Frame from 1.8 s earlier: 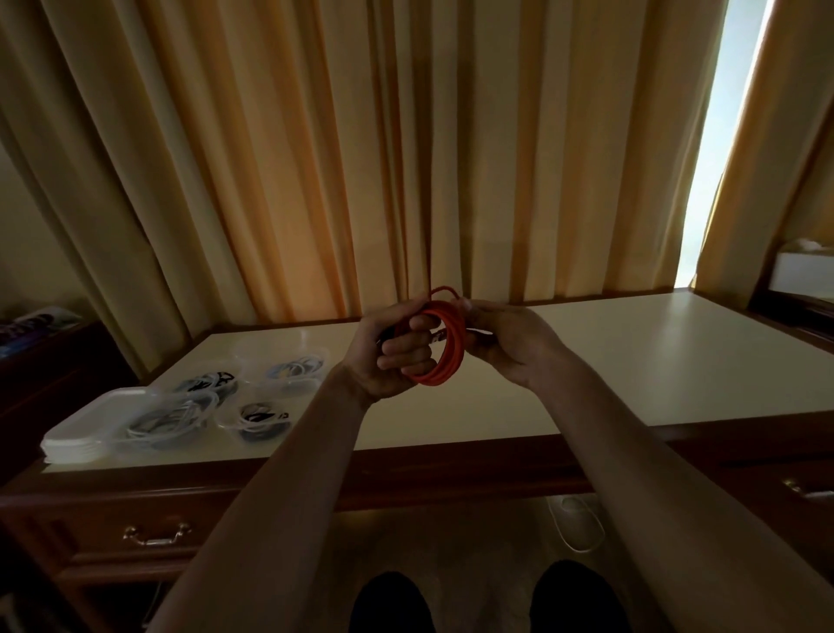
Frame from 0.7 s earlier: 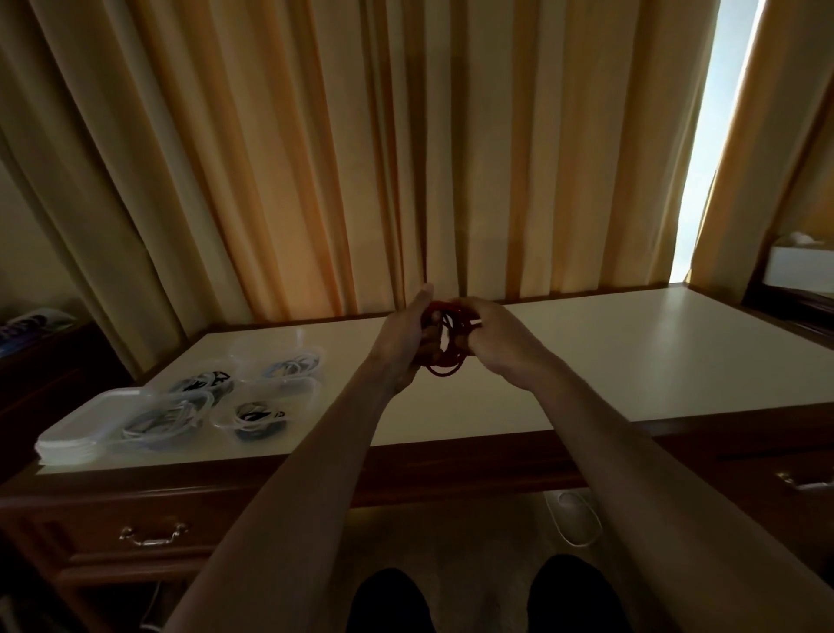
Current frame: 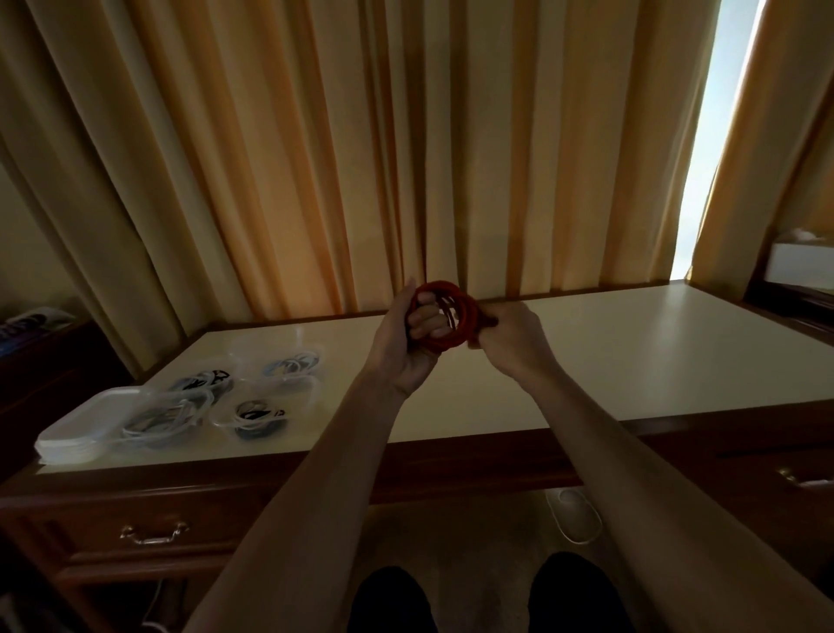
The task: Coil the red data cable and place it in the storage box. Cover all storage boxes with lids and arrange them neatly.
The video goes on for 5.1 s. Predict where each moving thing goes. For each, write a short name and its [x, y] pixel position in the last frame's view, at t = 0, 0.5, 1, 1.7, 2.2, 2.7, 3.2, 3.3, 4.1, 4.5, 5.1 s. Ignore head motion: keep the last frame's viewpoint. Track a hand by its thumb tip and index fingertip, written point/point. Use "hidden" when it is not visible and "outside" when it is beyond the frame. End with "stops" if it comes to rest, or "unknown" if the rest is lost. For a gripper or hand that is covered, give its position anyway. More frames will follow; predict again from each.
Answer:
red data cable: [443, 316] [444, 318] [425, 325] [283, 332] [264, 321] [268, 338] [264, 342] stops
left hand: [416, 284]/[429, 305] [402, 283]/[432, 310] [388, 292]/[412, 326] [264, 321]/[255, 322] [250, 317]/[247, 314] [251, 338]/[248, 338] [247, 331]/[247, 324] [241, 331]/[245, 325] [68, 428]/[46, 437] [61, 433]/[45, 435] [54, 432]/[42, 437]
right hand: [476, 326]/[461, 325] [469, 318]/[447, 315] [431, 320]/[420, 320] [294, 327]/[297, 333] [273, 315]/[279, 316] [273, 325]/[287, 331] [265, 325]/[271, 323] [264, 324]/[268, 322] [118, 389]/[127, 381] [125, 384]/[129, 383] [120, 380]/[128, 381]

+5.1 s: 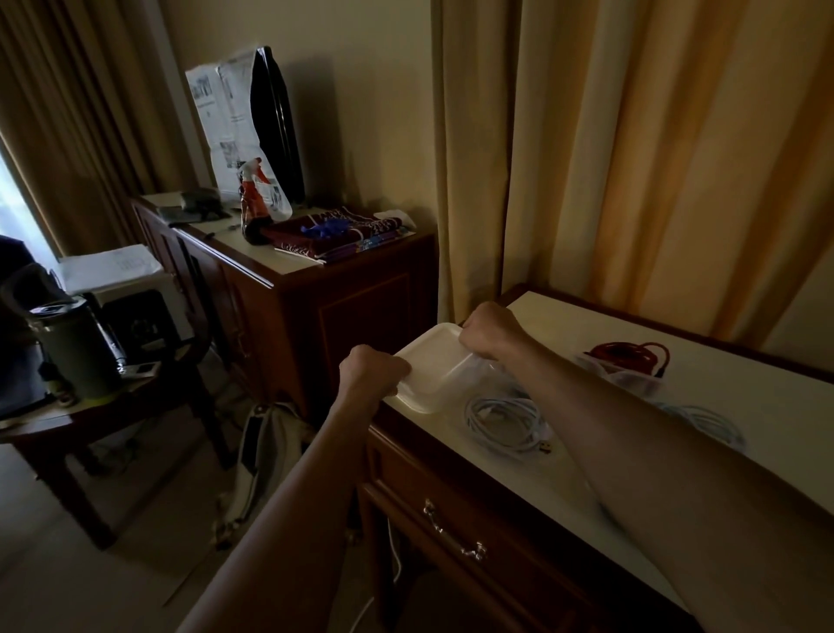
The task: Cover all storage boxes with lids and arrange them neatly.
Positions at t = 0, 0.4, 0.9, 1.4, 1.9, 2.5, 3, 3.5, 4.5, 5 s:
white plastic lid: [434, 359] [431, 348] [467, 317] [684, 404] [707, 515] [779, 546] [778, 549] [824, 540] stops
white plastic lid: hidden [452, 378] [452, 378] [452, 378] [452, 378] [452, 378] [452, 378] [452, 378] [434, 353] [444, 318]
left hand: [406, 366]/[396, 366] [402, 356]/[392, 354] [425, 319]/[426, 313] [610, 386]/[614, 363] [613, 466]/[644, 458] [759, 529]/[739, 477] [776, 531]/[748, 464] [477, 373]/[470, 345] [403, 360]/[395, 366] [408, 331]/[387, 316]
right hand: [465, 333]/[468, 334] [459, 320]/[461, 329] [508, 291]/[497, 285] [756, 437]/[765, 403] [800, 537]/[760, 532] [826, 519]/[799, 482] [795, 514]/[799, 496] [553, 374]/[551, 370] [475, 327]/[481, 324] [489, 307]/[489, 291]

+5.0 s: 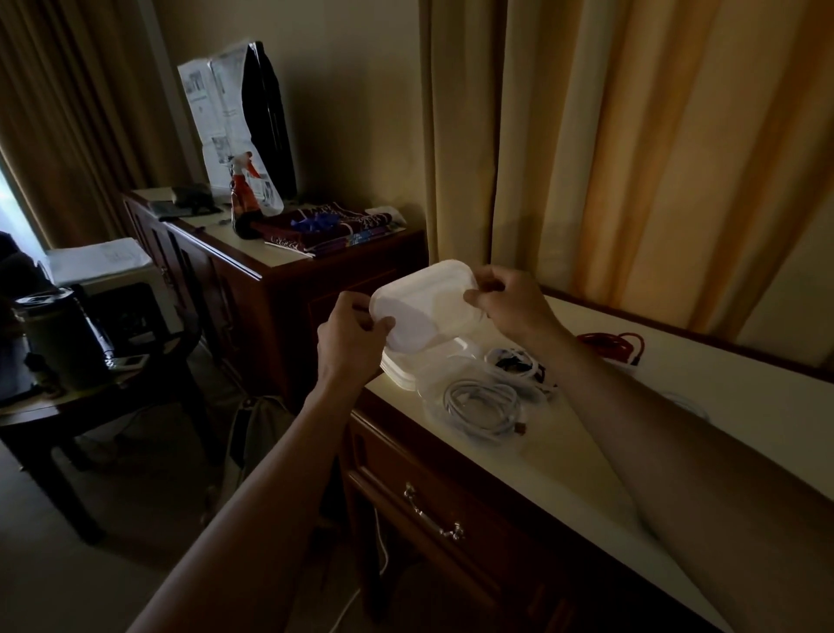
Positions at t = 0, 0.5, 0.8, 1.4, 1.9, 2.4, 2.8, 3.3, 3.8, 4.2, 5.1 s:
white plastic lid: [425, 305] [473, 397] [486, 408] [503, 427] [503, 424] [515, 422] stops
white plastic lid: [407, 368] [407, 368] [407, 368] [407, 368] [407, 368] [436, 353] [429, 347] [426, 339] [461, 287] [542, 343] [539, 359]
left hand: [391, 319]/[370, 304] [403, 385]/[442, 365] [445, 391]/[450, 357] [490, 403]/[478, 383] [493, 404]/[486, 368] [405, 355]/[382, 354] [403, 357]/[390, 363] [401, 353]/[386, 356] [429, 303]/[415, 294] [493, 337]/[491, 321] [505, 354]/[496, 333]
right hand: [470, 296]/[470, 281] [537, 422]/[520, 414] [530, 428]/[522, 422] [513, 429]/[498, 389] [505, 432]/[498, 389] [466, 335]/[467, 328] [463, 332]/[474, 325] [453, 314]/[470, 310] [498, 278]/[501, 269] [602, 371]/[573, 373] [541, 382]/[552, 343]

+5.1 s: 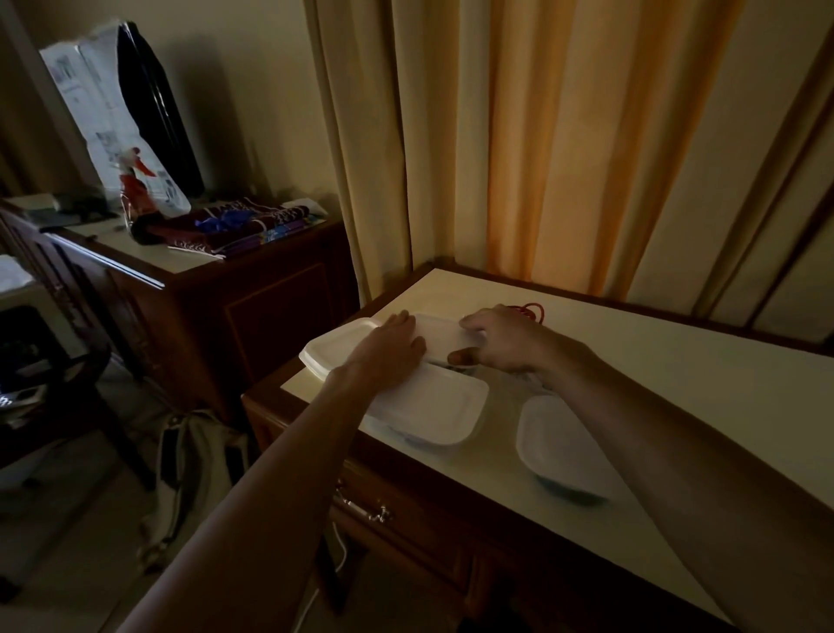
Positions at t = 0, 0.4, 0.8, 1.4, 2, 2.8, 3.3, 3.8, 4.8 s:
white plastic lid: [440, 338] [440, 338] [421, 339] stops
white plastic lid: [335, 346] [335, 346] [346, 341] [341, 339] [370, 283] [580, 373] [568, 370] stops
white plastic lid: hidden hidden hidden [349, 358] [349, 358] [349, 358] [349, 358] [349, 358] [343, 335]
left hand: [416, 337]/[409, 318] [422, 335]/[413, 305] [320, 342]/[299, 343] [328, 351]/[307, 355] [340, 295]/[321, 282] [521, 365]/[532, 361] [523, 382]/[527, 368] [492, 333]/[501, 317] [332, 343]/[295, 324]
right hand: [448, 360]/[460, 321] [445, 357]/[447, 316] [385, 309]/[388, 311] [365, 324]/[392, 308] [406, 270]/[418, 258] [610, 376]/[598, 367] [580, 392]/[585, 369] [543, 349]/[547, 334] [369, 309]/[378, 301]

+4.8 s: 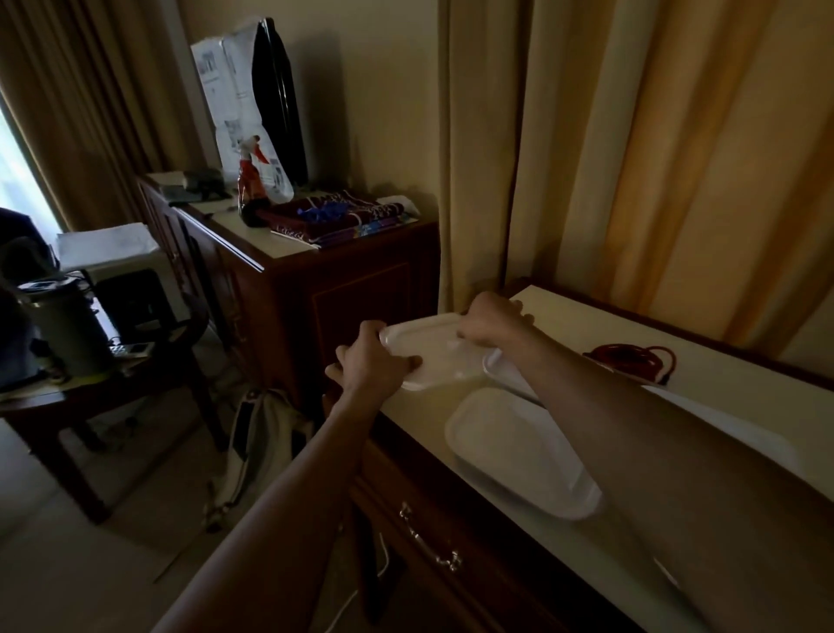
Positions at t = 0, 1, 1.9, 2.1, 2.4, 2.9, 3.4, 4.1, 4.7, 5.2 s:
clear box with white and black cables: [737, 615] [737, 615] [737, 615] [737, 615] [737, 615] [740, 600] [542, 445] [570, 414] [815, 354] [775, 351]
clear box with white cable: [552, 503] [552, 503] [552, 503] [552, 503] [552, 503] [552, 503] [552, 503] [580, 478] [819, 387] [779, 375]
white plastic lid: [707, 549] [707, 549] [707, 549] [707, 549] [707, 549] [735, 533] [545, 396] [575, 364] [831, 316] [789, 323]
white plastic lid: [546, 459] [546, 459] [546, 459] [546, 459] [546, 459] [546, 459] [546, 459] [583, 457] [825, 372] [783, 364]
white plastic lid: [433, 348] [638, 338] [625, 351] [643, 351] [653, 356] stops
left hand: [421, 355]/[385, 328] [598, 328]/[584, 318] [587, 352]/[577, 339] [604, 343]/[596, 316] [684, 396]/[688, 369] [704, 536]/[670, 464] [488, 395]/[469, 356] [522, 358]/[515, 358] [774, 311]/[742, 322] [738, 304]/[709, 311]
right hand: [462, 324]/[471, 315] [696, 388]/[682, 374] [651, 379]/[661, 347] [664, 371]/[684, 329] [755, 427]/[758, 396] outside [651, 442]/[662, 395] [699, 394]/[666, 392] outside outside

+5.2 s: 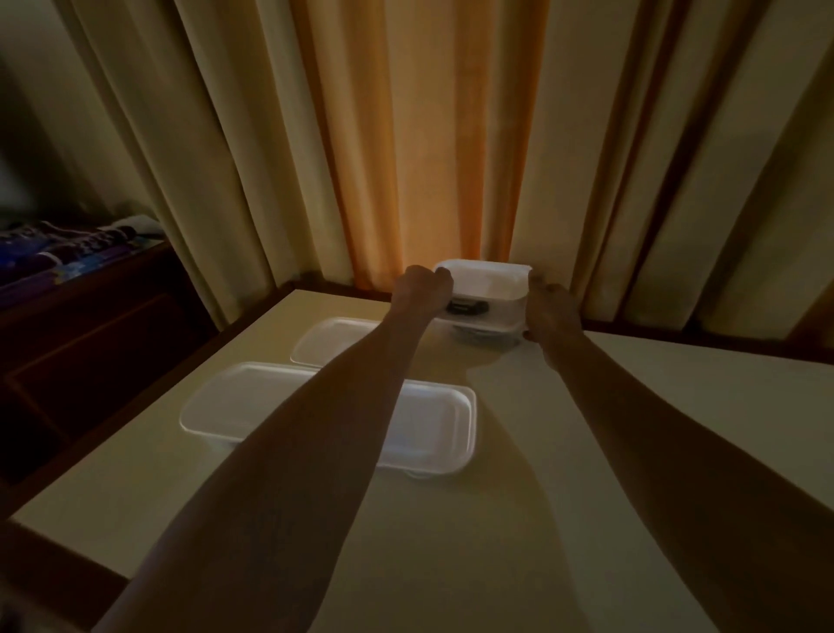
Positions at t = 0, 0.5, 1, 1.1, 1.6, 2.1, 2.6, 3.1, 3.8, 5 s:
red data cable: hidden hidden hidden hidden hidden hidden [355, 383] [355, 383] hidden [523, 402]
clear box with white cable: [482, 328] [485, 344] stops
clear box with black and white cables: [224, 437] [224, 437] [224, 437] [224, 437] [236, 464] [417, 449] [626, 408] [613, 357] [606, 358] [606, 358]
clear box with pale gray cables: [424, 465] [410, 459] [338, 417] [305, 411] [248, 417] [422, 397] [622, 374] [612, 329] stops
small clear plastic box: [356, 376] [356, 376] [356, 376] [356, 376] [356, 376] [356, 376] [356, 376] [356, 376] [356, 376] [522, 396]
white plastic lid: [245, 399] [245, 399] [245, 399] [245, 399] [244, 438] [421, 421] [623, 390] [612, 341] [604, 340] [604, 340]
white plastic lid: [425, 426] [410, 432] [327, 394] [287, 380] [229, 386] [415, 356] [630, 339] [616, 297] stops
white plastic lid: [331, 342] [331, 342] [331, 342] [331, 342] [331, 342] [331, 342] [331, 342] [331, 342] [331, 342] [531, 372]
left hand: [440, 272]/[427, 282] [369, 394]/[359, 367] [282, 377]/[257, 336] [235, 370]/[216, 343] [186, 386]/[170, 375] [371, 349]/[340, 340] [593, 346]/[551, 327] [582, 346]/[551, 285] [340, 358]/[316, 333] [498, 396]/[480, 350]
right hand: [538, 269]/[531, 289] [449, 404]/[454, 410] [416, 374]/[408, 377] [365, 360]/[362, 369] [316, 369]/[324, 341] [508, 338]/[489, 322] [703, 333]/[688, 329] [648, 309]/[657, 292] [438, 379]/[428, 349] [574, 389]/[573, 365]

